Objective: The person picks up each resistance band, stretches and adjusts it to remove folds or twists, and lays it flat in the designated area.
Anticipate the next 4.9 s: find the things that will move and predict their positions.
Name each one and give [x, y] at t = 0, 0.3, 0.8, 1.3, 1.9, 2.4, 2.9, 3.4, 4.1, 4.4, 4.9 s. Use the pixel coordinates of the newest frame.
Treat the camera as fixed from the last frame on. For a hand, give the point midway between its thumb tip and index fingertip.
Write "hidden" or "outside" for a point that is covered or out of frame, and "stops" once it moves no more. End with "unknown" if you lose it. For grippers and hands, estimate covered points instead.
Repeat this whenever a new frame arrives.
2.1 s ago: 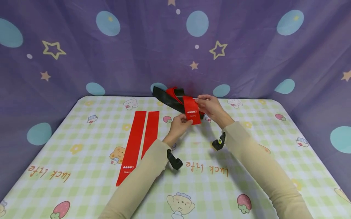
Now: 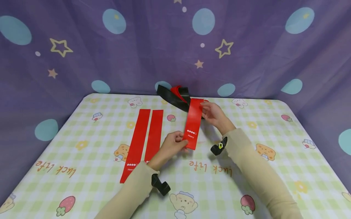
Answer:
red resistance band: [194, 117] [194, 119] [194, 125] [192, 131] [182, 139] [176, 141] [168, 142] stops
left hand: [183, 141] [183, 145] [182, 154] [181, 166] [173, 172] [169, 172] [164, 168] [161, 169] [159, 169] [159, 170] [158, 173]
right hand: [198, 103] [197, 101] [196, 99] [196, 100] [186, 103] [177, 105] [171, 107] [170, 110] [173, 109] stops

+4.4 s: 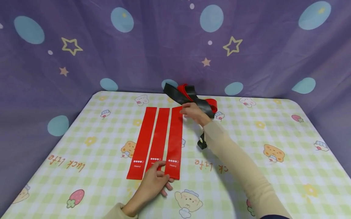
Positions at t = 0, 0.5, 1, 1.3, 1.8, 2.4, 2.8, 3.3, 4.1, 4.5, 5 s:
red resistance band: [175, 142] [176, 127] stops
black resistance band: [198, 102] [198, 102] [198, 102] [198, 102] [198, 102] [198, 102] [198, 102] [200, 101] [200, 101] [206, 102] [202, 105]
left hand: [165, 168] [164, 171] [166, 173] [171, 171] [174, 162] [178, 147] [182, 136] [190, 126] [193, 113] [193, 115] [196, 117]
right hand: [177, 108] [180, 108] [183, 107] [187, 105] [197, 103] [208, 107] [209, 112] [208, 115] [203, 115] [202, 110] [199, 110]

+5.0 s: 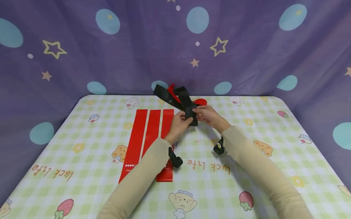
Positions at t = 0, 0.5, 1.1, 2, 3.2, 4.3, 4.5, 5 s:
black resistance band: [188, 105] [186, 107] [189, 116] [196, 129] [198, 140] [191, 136] [186, 135] [184, 130]
left hand: [186, 117] [186, 120] [187, 128] [193, 147] [192, 168] [169, 156] [164, 150] [152, 137]
right hand: [189, 110] [183, 110] [184, 108] [187, 105] [198, 98] [211, 100] [213, 101] [218, 107]

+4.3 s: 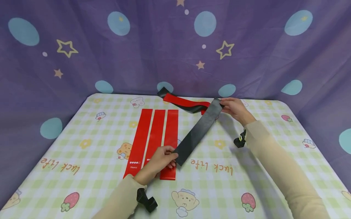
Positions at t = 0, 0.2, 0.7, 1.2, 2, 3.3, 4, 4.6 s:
black resistance band: [199, 132] [195, 131] [192, 127] [190, 126] [189, 124] [196, 128] [194, 138] [187, 144]
left hand: [173, 154] [168, 149] [157, 135] [149, 123] [147, 119] [155, 129] [164, 159] [166, 176]
right hand: [216, 101] [218, 102] [222, 109] [223, 116] [223, 124] [226, 123] [214, 115] [200, 114]

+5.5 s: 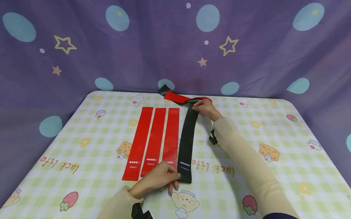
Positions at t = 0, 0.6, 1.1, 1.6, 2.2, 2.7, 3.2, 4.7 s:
red resistance band: [184, 100] [184, 100] [184, 100] [184, 100] [184, 100] [188, 98] [192, 99] [199, 96]
left hand: [177, 179] [181, 183] [180, 183] [179, 183] [177, 181] [178, 175] [184, 171] [193, 159]
right hand: [189, 107] [186, 108] [190, 110] [188, 109] [192, 109] [199, 103] [210, 102] [213, 94]

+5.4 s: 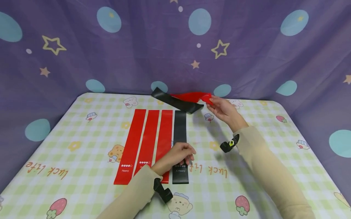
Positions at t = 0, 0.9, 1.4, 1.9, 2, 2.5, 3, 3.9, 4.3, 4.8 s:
red resistance band: [193, 97] [201, 112] [200, 116] [202, 123] [201, 124] [202, 132] [204, 139] [199, 145] stops
left hand: [191, 153] [193, 129] [193, 135] [196, 142] [196, 144] [196, 155] [199, 167] [198, 175] [195, 173] [195, 182]
right hand: [205, 98] [201, 128] [196, 128] [198, 117] [199, 116] [201, 112] [203, 111] [195, 116] stops

